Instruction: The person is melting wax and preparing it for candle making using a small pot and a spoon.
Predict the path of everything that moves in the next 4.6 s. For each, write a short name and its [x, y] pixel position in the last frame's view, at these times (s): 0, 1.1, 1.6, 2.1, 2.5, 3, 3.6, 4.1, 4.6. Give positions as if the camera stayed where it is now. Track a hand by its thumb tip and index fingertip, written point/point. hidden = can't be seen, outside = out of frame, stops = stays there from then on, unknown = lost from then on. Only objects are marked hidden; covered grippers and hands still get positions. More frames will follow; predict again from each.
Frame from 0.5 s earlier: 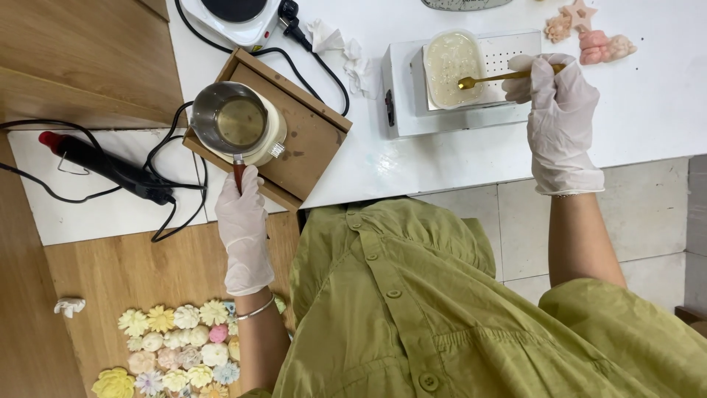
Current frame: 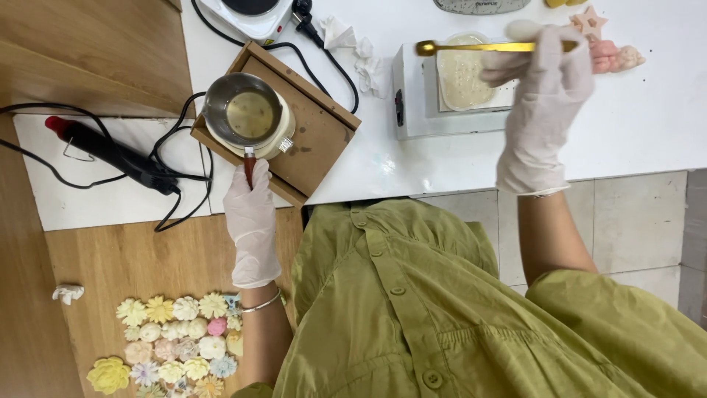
long gold spoon: [492, 48] [290, 109] [352, 70] [532, 65] [526, 68] [498, 54] [287, 109] [290, 108] [371, 68]
right hand: [539, 32]/[510, 40] [315, 73]/[306, 89] [398, 40]/[375, 50] [583, 48]/[561, 51] [570, 51]/[545, 59] [549, 35]/[522, 46] [312, 78]/[295, 92] [316, 76]/[300, 91] [417, 37]/[392, 49]

